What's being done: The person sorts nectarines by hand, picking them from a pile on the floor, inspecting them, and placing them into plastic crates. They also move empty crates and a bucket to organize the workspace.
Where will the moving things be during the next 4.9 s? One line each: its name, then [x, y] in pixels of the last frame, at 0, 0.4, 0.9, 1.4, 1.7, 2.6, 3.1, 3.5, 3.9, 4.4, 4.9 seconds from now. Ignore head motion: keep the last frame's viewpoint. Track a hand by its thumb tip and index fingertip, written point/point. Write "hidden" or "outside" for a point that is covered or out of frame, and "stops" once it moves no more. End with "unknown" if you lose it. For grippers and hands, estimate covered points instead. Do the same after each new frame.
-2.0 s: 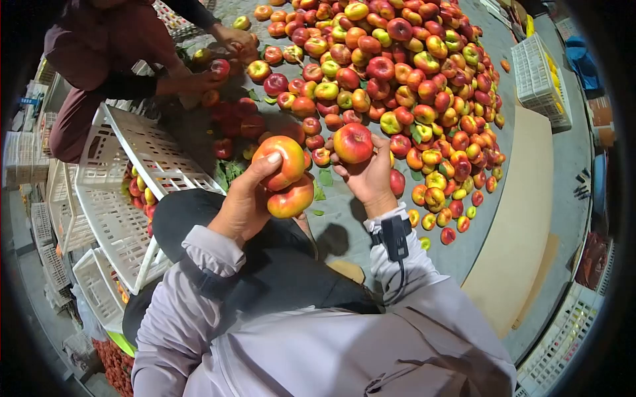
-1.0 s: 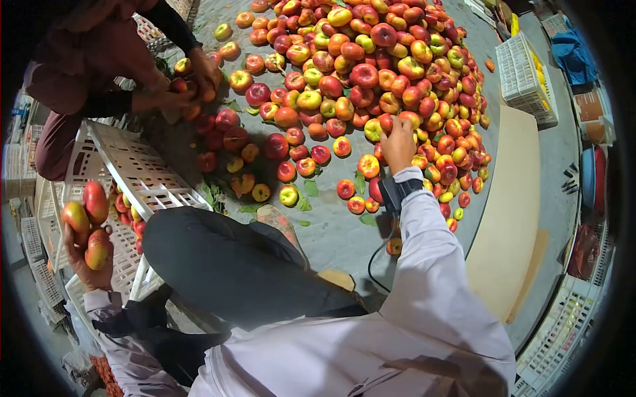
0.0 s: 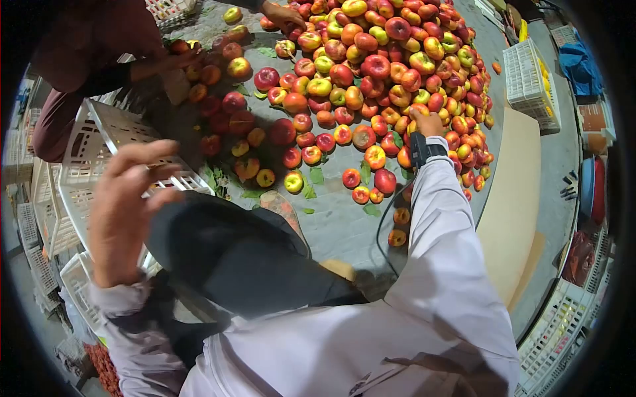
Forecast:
red and yellow nectarine: [419, 112] [335, 144] [262, 170] [243, 151] [187, 150] hidden hidden hidden hidden hidden hidden
nectarine with brown rotten patch: [364, 137] [364, 137] [362, 137] [361, 136] [346, 143] [305, 148] [309, 113] [271, 85] [345, 82] outside hidden
yellow nectarine with red blush: hidden hidden hidden hidden [353, 167] [318, 180] [305, 155] [266, 148] [268, 139] [270, 118] [263, 135]
left hand: [136, 169]/[156, 151] [278, 162]/[283, 166] [238, 139]/[277, 137] [215, 140]/[245, 119] [218, 168]/[190, 115] [126, 226]/[115, 219] [122, 210]/[120, 194] [294, 168]/[268, 116] [265, 142]/[264, 124] [262, 116]/[265, 99] [258, 132]/[270, 119]
right hand: [410, 109]/[425, 117] [337, 157]/[338, 137] [369, 143]/[363, 123] [360, 146]/[364, 124] [342, 144]/[344, 139] [302, 152]/[305, 135] [289, 124]/[309, 98] [240, 110]/[283, 65] [336, 82]/[338, 80] outside [317, 122]/[319, 122]

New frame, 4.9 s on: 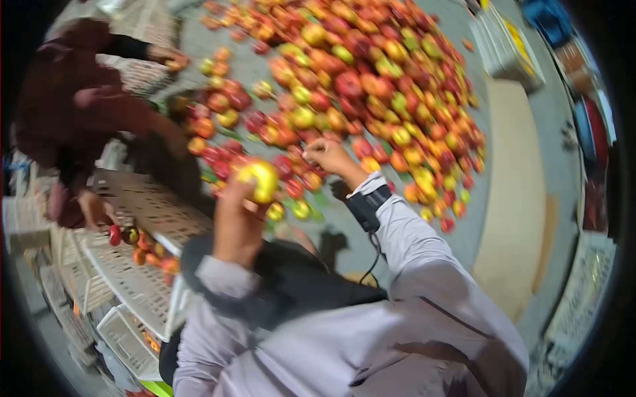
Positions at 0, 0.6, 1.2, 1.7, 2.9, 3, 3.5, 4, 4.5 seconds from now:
yellow nectarine with red blush: [257, 182] [291, 193] [273, 188] [276, 242] [272, 221] [273, 221] [250, 226] [155, 283] [146, 322]
large red and yellow nectarine: hidden [424, 179] [336, 172] [318, 186] [268, 187] [268, 187] [235, 194] [135, 273] [134, 317]
flat deep red nectarine: hidden hidden hidden hidden hidden hidden [346, 177] [166, 242] [116, 304]
yellow and red nectarine: hidden hidden hidden [417, 225] [393, 190] [392, 191] [367, 162] [165, 219] [88, 323]
left hand: [252, 181]/[261, 167] [284, 182]/[297, 168] [275, 186]/[284, 179] [290, 195]/[298, 203] [260, 176]/[275, 176] [260, 178]/[273, 176] [224, 187]/[245, 182] [131, 266]/[130, 263] [111, 310]/[127, 295]
right hand: [307, 154]/[309, 153] [414, 187]/[428, 177] [339, 164]/[321, 173] [320, 181]/[317, 170] [384, 190]/[408, 187] [383, 195]/[406, 187] [370, 161]/[352, 160] [172, 177]/[165, 222] [82, 263]/[90, 285]

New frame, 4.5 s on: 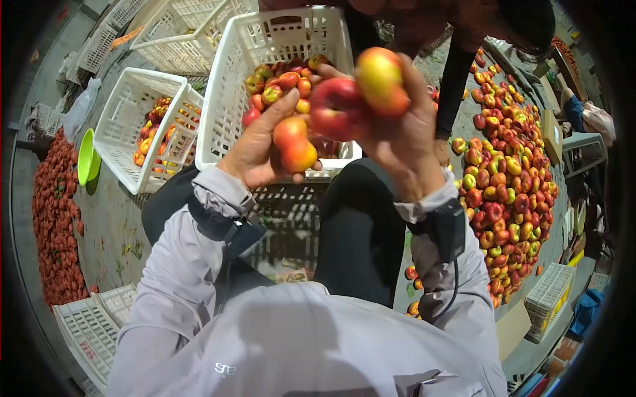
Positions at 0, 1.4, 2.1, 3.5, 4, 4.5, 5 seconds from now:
yellow and red nectarine: [382, 79] [319, 152] [151, 98] hidden hidden hidden hidden
red nectarine: hidden hidden hidden [462, 265] [466, 263] [454, 242] [480, 246]
left hand: [285, 90]/[320, 113] [307, 88]/[329, 86] [152, 92]/[166, 82] [136, 110]/[136, 113] [485, 203]/[475, 215] [468, 234]/[462, 239] [478, 231]/[472, 231]
right hand: [406, 56]/[357, 60] [325, 142]/[335, 100] [441, 163]/[439, 154] [396, 276]/[398, 274] [458, 267]/[467, 258] [440, 240]/[454, 238] [476, 253]/[483, 256]

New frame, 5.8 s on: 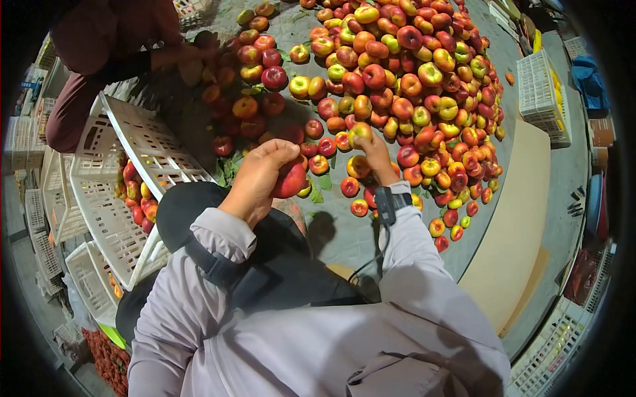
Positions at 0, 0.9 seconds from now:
red nectarine: [288, 179] [279, 167]
yellow-orange nectarine: [360, 134] [282, 128]
left hand: [295, 148]/[298, 151] [285, 130]/[293, 125]
right hand: [361, 137]/[358, 130] [354, 114]/[351, 100]

